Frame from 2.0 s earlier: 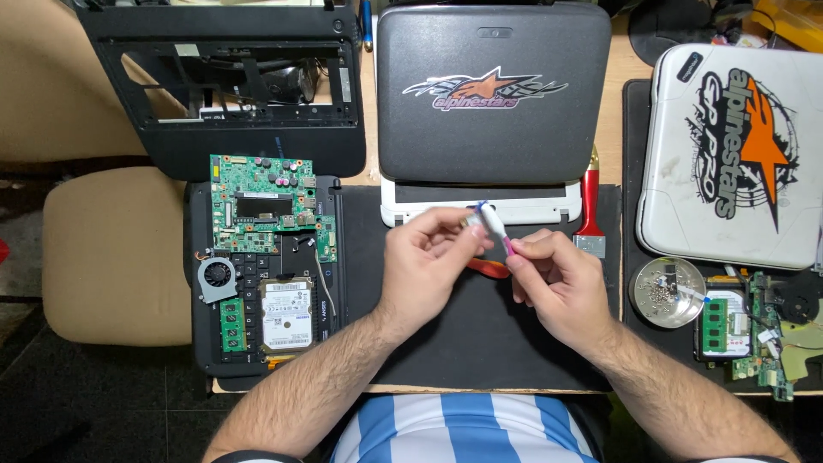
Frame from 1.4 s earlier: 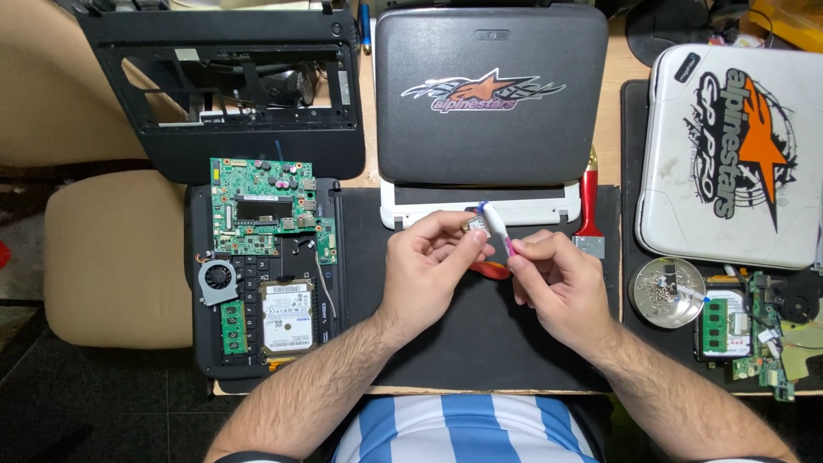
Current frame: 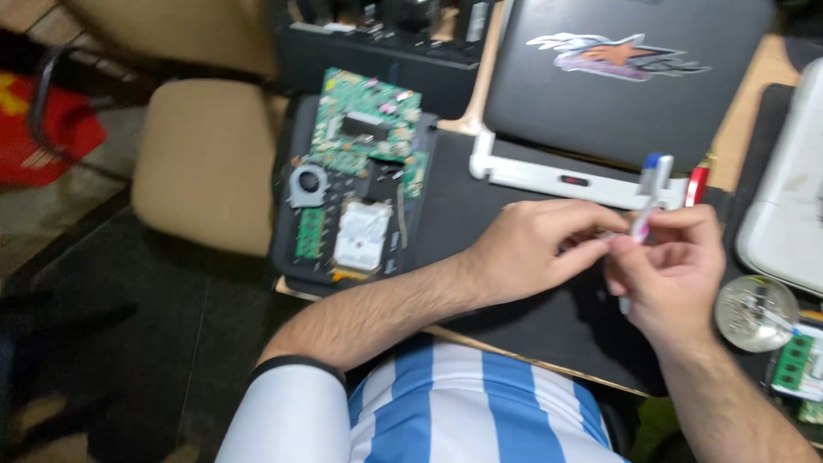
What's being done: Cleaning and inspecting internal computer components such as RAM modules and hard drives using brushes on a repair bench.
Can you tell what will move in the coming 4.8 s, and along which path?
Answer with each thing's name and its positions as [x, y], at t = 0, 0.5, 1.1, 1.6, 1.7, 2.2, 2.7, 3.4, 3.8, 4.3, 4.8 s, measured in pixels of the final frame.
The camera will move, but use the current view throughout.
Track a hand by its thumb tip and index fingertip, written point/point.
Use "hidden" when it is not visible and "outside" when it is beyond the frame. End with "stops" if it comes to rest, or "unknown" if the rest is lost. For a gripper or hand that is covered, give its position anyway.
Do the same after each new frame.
pink and white toothbrush: [638, 233] [589, 248] [555, 259] [556, 264] [558, 264] [548, 269] [530, 276] [526, 291] [556, 274] [626, 216] [625, 219]
small wireless card with white label: [521, 223] [467, 261] [274, 233] [288, 230] [286, 227] stops
hard drive in caddy with orange ribbon connector: [361, 237] [361, 237] [361, 237] [361, 237] [361, 237] [361, 237] [361, 237] [366, 238] [406, 234] [555, 233] [567, 245]
left hand: [610, 245]/[624, 230] [460, 263]/[466, 247] [270, 245]/[268, 218] [280, 240]/[281, 212] [277, 235]/[280, 212] [268, 226]/[268, 204] [359, 253]/[326, 240] [364, 232]/[340, 189] [392, 223]/[377, 186] [556, 234]/[529, 186] [556, 242]/[582, 234]
right hand: [619, 238]/[659, 228] [577, 263]/[597, 240] [546, 271]/[562, 248] [546, 273]/[562, 252] [546, 273]/[563, 251] [535, 278]/[549, 253] [524, 287]/[527, 264] [523, 299]/[527, 276] [552, 285]/[540, 254] [586, 248]/[599, 203] [635, 219]/[607, 202]

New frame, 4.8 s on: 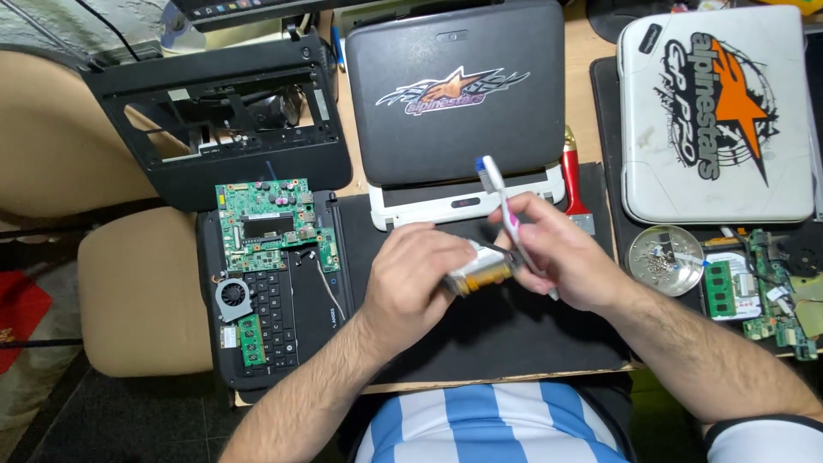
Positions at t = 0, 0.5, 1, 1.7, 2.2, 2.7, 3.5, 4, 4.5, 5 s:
pink and white toothbrush: [513, 228] [507, 226] [505, 223] [496, 227] [501, 221] [495, 227] [505, 229] [496, 228] [494, 229] [501, 219]
hard drive in caddy with orange ribbon connector: [478, 266] [440, 254] [437, 255] [451, 256] [438, 255] [447, 255] [448, 252] [446, 255] [448, 255] [431, 255]
left hand: [464, 270]/[476, 258] [443, 251]/[433, 244] [439, 250]/[434, 241] [449, 247]/[444, 252] [439, 240]/[433, 243] [448, 247]/[441, 250] [455, 252]/[449, 240] [452, 257]/[450, 247] [455, 251]/[452, 242] [441, 250]/[436, 242]
right hand: [518, 227]/[496, 216] [508, 232]/[495, 218] [514, 226]/[506, 217] [495, 225]/[487, 224] [496, 224]/[491, 220] [492, 229]/[484, 225] [504, 226]/[499, 226] [495, 225]/[490, 227] [491, 227]/[485, 231] [500, 217]/[495, 219]

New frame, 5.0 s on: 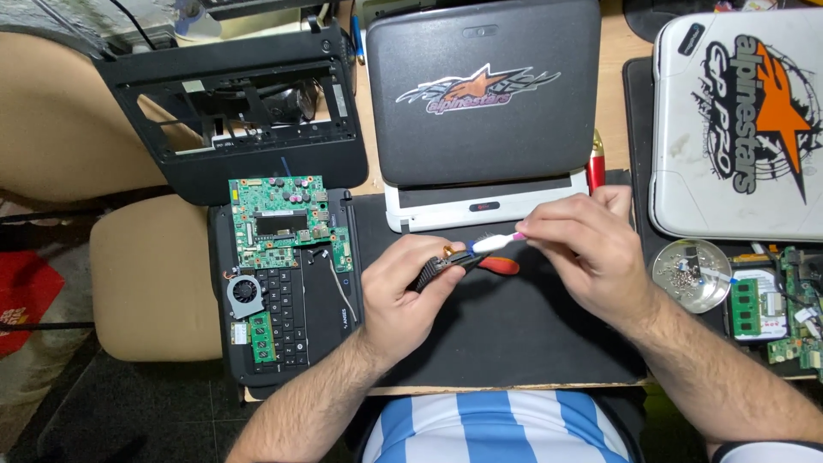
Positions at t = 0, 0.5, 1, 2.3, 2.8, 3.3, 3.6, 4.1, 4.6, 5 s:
pink and white toothbrush: [527, 233] [517, 245] [524, 234] hidden [522, 257] stops
hard drive in caddy with orange ribbon connector: [450, 265] [463, 270] [445, 267] [450, 272] [471, 297] [501, 307] [503, 306] stops
red-handled paintbrush: [597, 177] [597, 177] [597, 177] [597, 177] [603, 205] [623, 219] [658, 221] [653, 304] [638, 297] [650, 288]
left hand: [462, 262]/[457, 253] [471, 266]/[469, 260] [455, 253]/[451, 254] [430, 249]/[427, 251] [461, 305]/[461, 287] [516, 362]/[505, 269] [515, 360]/[521, 264] [514, 357]/[509, 253] [516, 359]/[504, 271] [517, 360]/[502, 256]
right hand: [524, 229]/[519, 231] [510, 243]/[502, 240] [520, 234]/[513, 231] [503, 263]/[496, 246] [590, 213]/[619, 205] [609, 239]/[623, 188] [640, 246]/[624, 212] [599, 322]/[576, 299] [592, 314]/[577, 301] [603, 304]/[589, 287]

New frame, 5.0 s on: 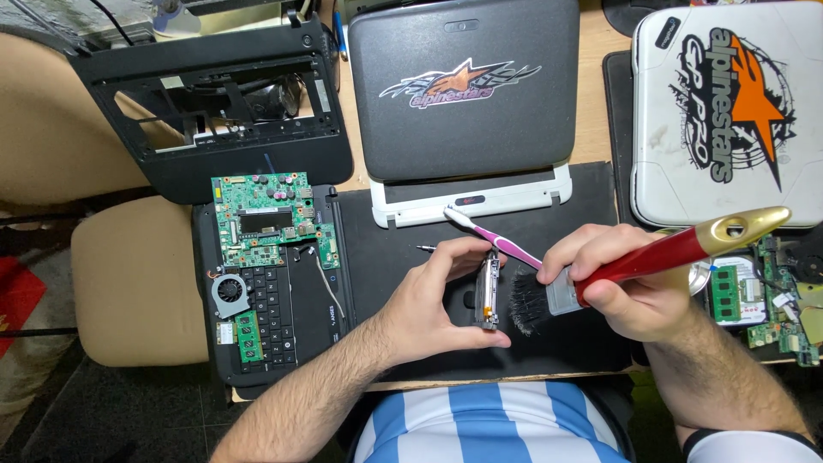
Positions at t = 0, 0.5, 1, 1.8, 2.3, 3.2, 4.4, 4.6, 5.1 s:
red-handled paintbrush: [630, 266] [620, 287] [640, 278] [609, 269] [629, 301] [634, 296] [642, 280] [623, 274] [641, 163]
left hand: [505, 349]/[489, 247] [508, 352]/[501, 262] [505, 343]/[496, 254] [510, 345]/[500, 257] stops
right hand: [588, 290]/[574, 275] [576, 320]/[558, 298] [577, 288]/[569, 276] [552, 276]/[548, 266] [575, 327]/[556, 309] [576, 323]/[567, 319] [583, 302]/[571, 300] [559, 275]/[559, 274] [609, 167]/[648, 126]

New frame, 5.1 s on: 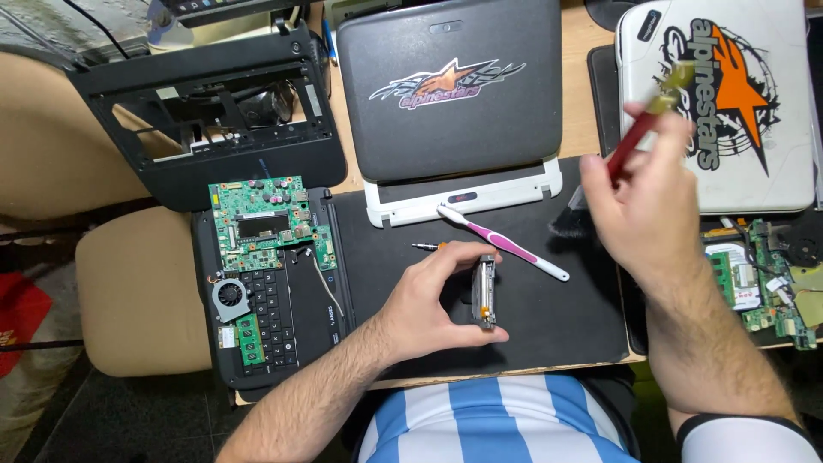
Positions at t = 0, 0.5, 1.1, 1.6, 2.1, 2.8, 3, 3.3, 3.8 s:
hard drive in caddy with orange ribbon connector: [484, 292] [484, 293] [480, 261] [499, 283] [497, 284] [491, 288] stops
red-handled paintbrush: [621, 154] [567, 186] stops
left hand: [505, 338]/[494, 254] [505, 342]/[487, 250] [459, 269]/[424, 218] [440, 254]/[453, 241] [443, 261]/[440, 254] [443, 274]/[436, 278] [445, 277]/[437, 284] [446, 279]/[436, 283] [444, 274]/[442, 271]
right hand: [592, 160]/[628, 118] [556, 187]/[571, 131] [482, 280]/[469, 228] [500, 263]/[480, 250] [499, 265]/[481, 253] [497, 283]/[483, 260] [495, 289]/[480, 266] [499, 285]/[482, 265] [502, 291]/[488, 260]

